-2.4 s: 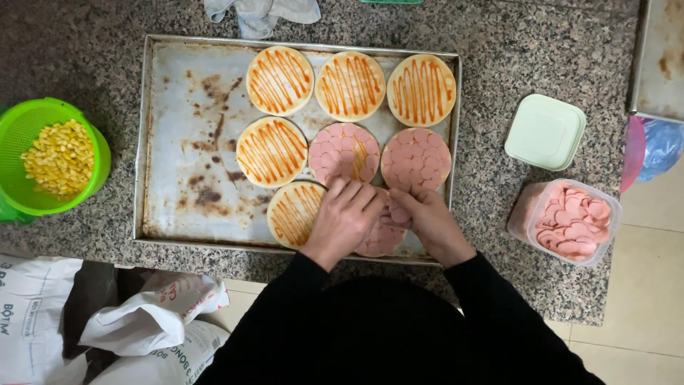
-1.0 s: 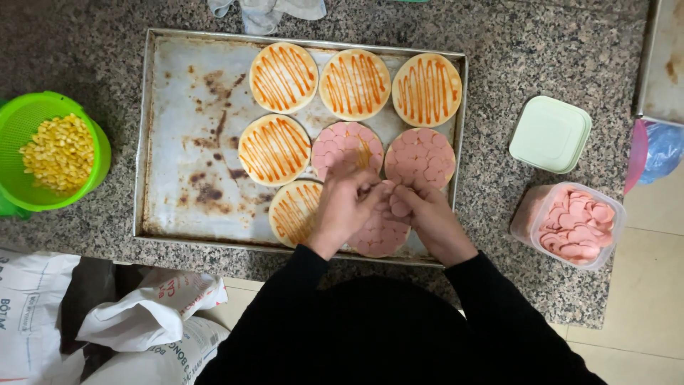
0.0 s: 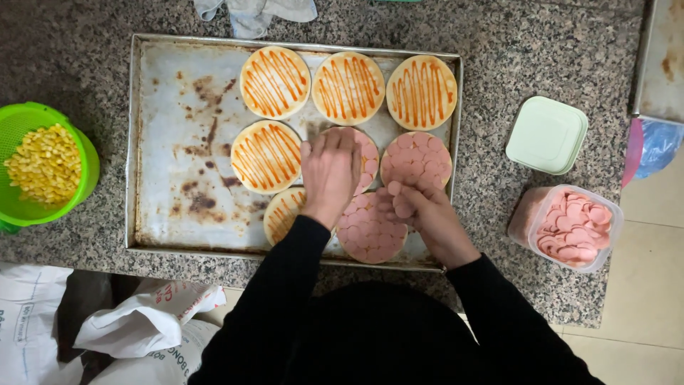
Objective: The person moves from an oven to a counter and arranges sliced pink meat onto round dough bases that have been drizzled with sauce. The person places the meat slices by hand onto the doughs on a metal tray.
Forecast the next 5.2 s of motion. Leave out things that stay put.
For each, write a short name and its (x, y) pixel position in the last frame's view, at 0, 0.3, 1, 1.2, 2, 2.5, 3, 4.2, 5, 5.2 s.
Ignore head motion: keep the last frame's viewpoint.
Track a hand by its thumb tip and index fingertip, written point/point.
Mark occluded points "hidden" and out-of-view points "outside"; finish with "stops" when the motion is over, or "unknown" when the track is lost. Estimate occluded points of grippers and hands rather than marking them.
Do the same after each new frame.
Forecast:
left hand: (362, 152)/(355, 146) (390, 194)/(385, 185) (347, 157)/(345, 153) (365, 162)/(364, 159) (375, 159)/(364, 161) (362, 163)/(354, 165) (366, 164)/(360, 164) (380, 201)/(381, 192) (344, 173)/(336, 178) (366, 176)/(360, 176)
right hand: (396, 185)/(386, 179) (393, 193)/(384, 184) (392, 201)/(384, 185) (389, 206)/(385, 179) (401, 190)/(397, 193) (398, 193)/(395, 192) (395, 189)/(388, 190) stops

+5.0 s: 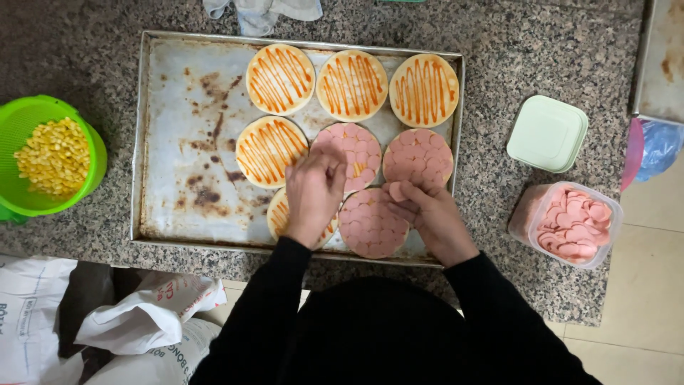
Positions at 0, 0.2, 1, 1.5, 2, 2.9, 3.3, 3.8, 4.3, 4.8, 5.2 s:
handful of pink meat slices: (399, 192) (397, 193) (395, 197) (380, 228) (376, 245) (366, 277) (358, 242) (356, 223) (345, 219) (338, 219) (333, 229)
round pink meat slice: hidden hidden hidden hidden hidden (355, 264) hidden hidden hidden hidden (303, 193)
left hand: (347, 167)/(339, 171) (369, 170)/(364, 170) (350, 182)/(346, 180) (373, 234)/(374, 223) (361, 241)/(359, 238) (350, 275)/(349, 270) (284, 217)/(280, 221) (312, 201)/(307, 200) (303, 192)/(295, 195) (322, 228)/(320, 220) (310, 235)/(314, 232)
right hand: (399, 182)/(394, 181) (398, 183)/(391, 182) (397, 186)/(389, 186) (373, 222)/(367, 208) (374, 239)/(369, 228) (362, 267)/(357, 260) (351, 236)/(355, 223) (351, 222)/(352, 203) (343, 216)/(341, 208) (339, 214)/(334, 206) (323, 231)/(315, 209)

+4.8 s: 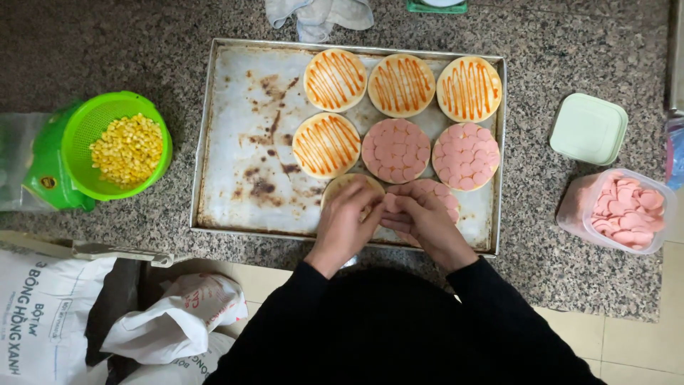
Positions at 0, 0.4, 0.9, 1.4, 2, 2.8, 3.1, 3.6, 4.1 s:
handful of pink meat slices: (392, 204) (389, 212) (389, 206) (391, 204) (388, 204) (391, 208) (394, 207) (387, 214) (383, 216)
left hand: (385, 204)/(383, 198) (376, 211)/(379, 208) (346, 199)/(341, 200) (356, 191)/(349, 198) (366, 192)/(359, 199) (345, 205)/(343, 205) (358, 206)/(353, 209) (367, 210)/(360, 209) (370, 216)/(367, 214)
right hand: (394, 199)/(387, 193) (381, 213)/(370, 194) (392, 202)/(385, 201) (393, 200)/(390, 197) (392, 200)/(388, 200) (395, 203)/(394, 203) (398, 202)/(397, 204) (392, 206)/(391, 212) (388, 209)/(385, 213)

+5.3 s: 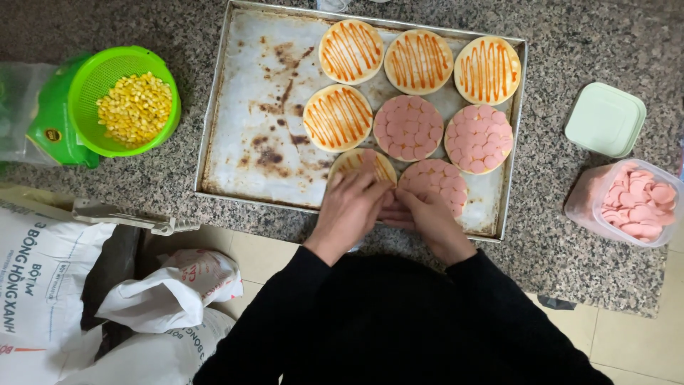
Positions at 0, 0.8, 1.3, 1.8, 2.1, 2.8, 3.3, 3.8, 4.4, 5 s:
round pink meat slice: hidden hidden hidden hidden (385, 200) hidden hidden hidden hidden (357, 156)
left hand: (388, 195)/(386, 190) (357, 196)/(352, 198) (363, 210)/(358, 211) (361, 206)/(353, 206) (379, 198)/(382, 189) (360, 156)/(356, 158) (360, 155)/(354, 158) (355, 154)/(347, 155) (351, 156)/(350, 153) (424, 195)/(430, 184)
right hand: (393, 187)/(387, 200) (397, 188)/(394, 192) (392, 190)/(394, 191) (387, 193)/(387, 195) (387, 193)/(381, 193) (391, 181)/(378, 182) (391, 182)/(378, 183) (391, 181)/(380, 183) (392, 179)/(381, 181) (434, 144)/(413, 151)

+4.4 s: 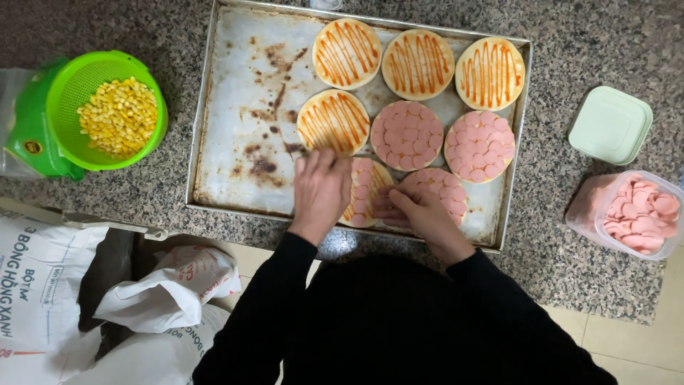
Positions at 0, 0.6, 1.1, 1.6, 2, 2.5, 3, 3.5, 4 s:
handful of pink meat slices: hidden hidden hidden hidden hidden (677, 213) (558, 228) (454, 208) (402, 186)
left hand: (348, 169)/(347, 166) (423, 215)/(429, 203) (543, 259)/(540, 249) (583, 255)/(591, 246) (590, 259)/(596, 251) (597, 258)/(601, 248) (583, 236)/(594, 225) (409, 196)/(402, 195) (352, 177)/(352, 170)
right hand: (390, 193)/(379, 193) (434, 160)/(412, 164) (604, 193)/(578, 190) (636, 197)/(640, 196) (624, 205)/(637, 199) outside/(672, 205) (543, 219)/(527, 209) (453, 202)/(444, 197) (400, 184)/(399, 188)

